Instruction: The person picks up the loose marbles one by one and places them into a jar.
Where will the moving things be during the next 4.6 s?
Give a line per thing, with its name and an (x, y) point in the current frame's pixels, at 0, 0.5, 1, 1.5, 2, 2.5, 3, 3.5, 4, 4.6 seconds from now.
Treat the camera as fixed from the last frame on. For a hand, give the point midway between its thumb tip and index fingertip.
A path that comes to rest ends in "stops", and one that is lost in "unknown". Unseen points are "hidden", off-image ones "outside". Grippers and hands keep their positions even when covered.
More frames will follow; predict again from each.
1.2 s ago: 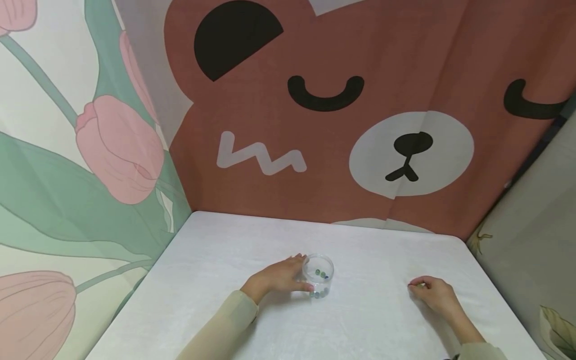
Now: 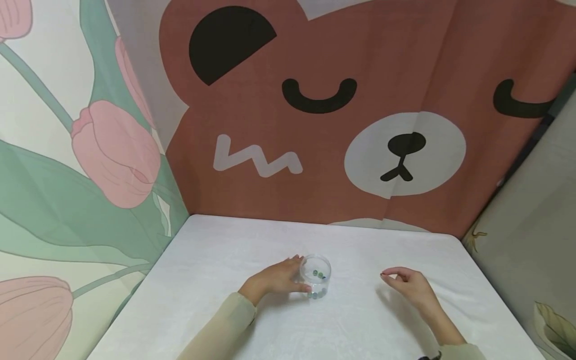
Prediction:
dark glass marble: (382, 275) (372, 270) (360, 267) (346, 264) (334, 264) (327, 263) (321, 264) (317, 264) hidden hidden
right hand: (385, 275) (374, 271) (362, 268) (349, 267) (337, 266) (329, 265) (323, 267) (320, 267) (321, 265) (334, 264)

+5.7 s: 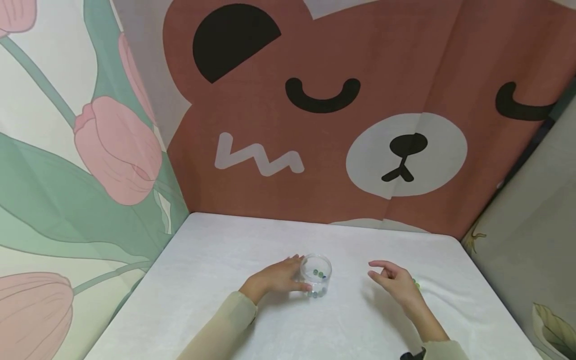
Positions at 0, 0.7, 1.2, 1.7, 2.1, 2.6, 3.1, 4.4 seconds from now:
right hand: (372, 269) (391, 273) (402, 275) (408, 280) (412, 284) (416, 285) (419, 286) (416, 290)

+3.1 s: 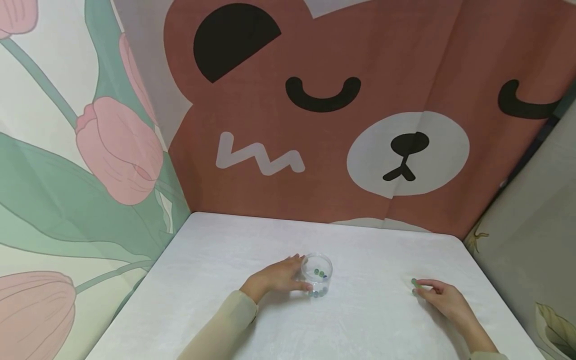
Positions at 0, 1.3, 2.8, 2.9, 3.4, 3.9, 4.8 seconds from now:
green glass marble: (415, 292) (414, 289) (403, 281) (402, 280) (395, 278) (391, 277) (381, 271)
right hand: (420, 286) (418, 290) (405, 282) (404, 281) (397, 279) (393, 278) (383, 274)

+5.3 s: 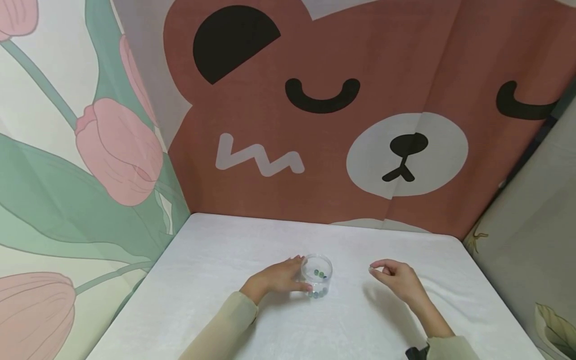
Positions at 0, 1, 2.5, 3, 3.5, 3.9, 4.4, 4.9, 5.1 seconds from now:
green glass marble: (371, 268) (346, 261) (324, 261) (321, 261) (315, 267) (311, 272) stops
right hand: (373, 270) (348, 263) (325, 263) (322, 264) (322, 262) (323, 262) (331, 261) (339, 262) (342, 262)

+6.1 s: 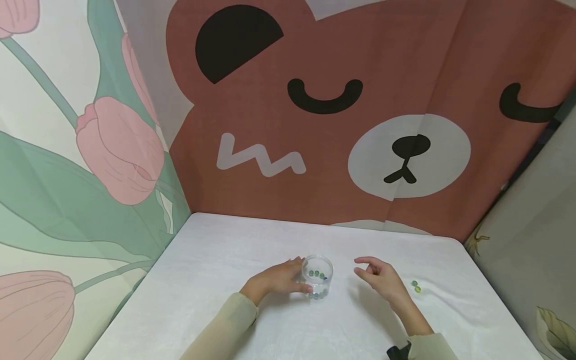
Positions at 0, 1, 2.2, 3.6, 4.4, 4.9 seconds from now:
right hand: (358, 266) (378, 267) (395, 270) (424, 276) (422, 278) (421, 280)

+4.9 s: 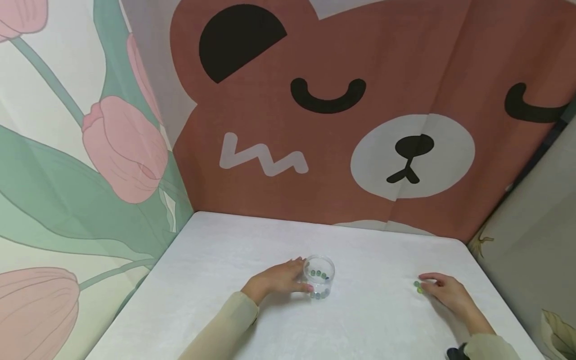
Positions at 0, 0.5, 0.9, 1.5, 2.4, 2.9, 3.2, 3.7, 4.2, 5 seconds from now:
green glass marble: (417, 284) (417, 284) (417, 282) (417, 281) (409, 269) (403, 269) (397, 268) (383, 268) (365, 266) (340, 265)
right hand: (424, 280) (421, 281) (418, 282) (422, 279) (413, 270) (406, 269) (400, 268) (386, 268) (368, 266) (343, 266)

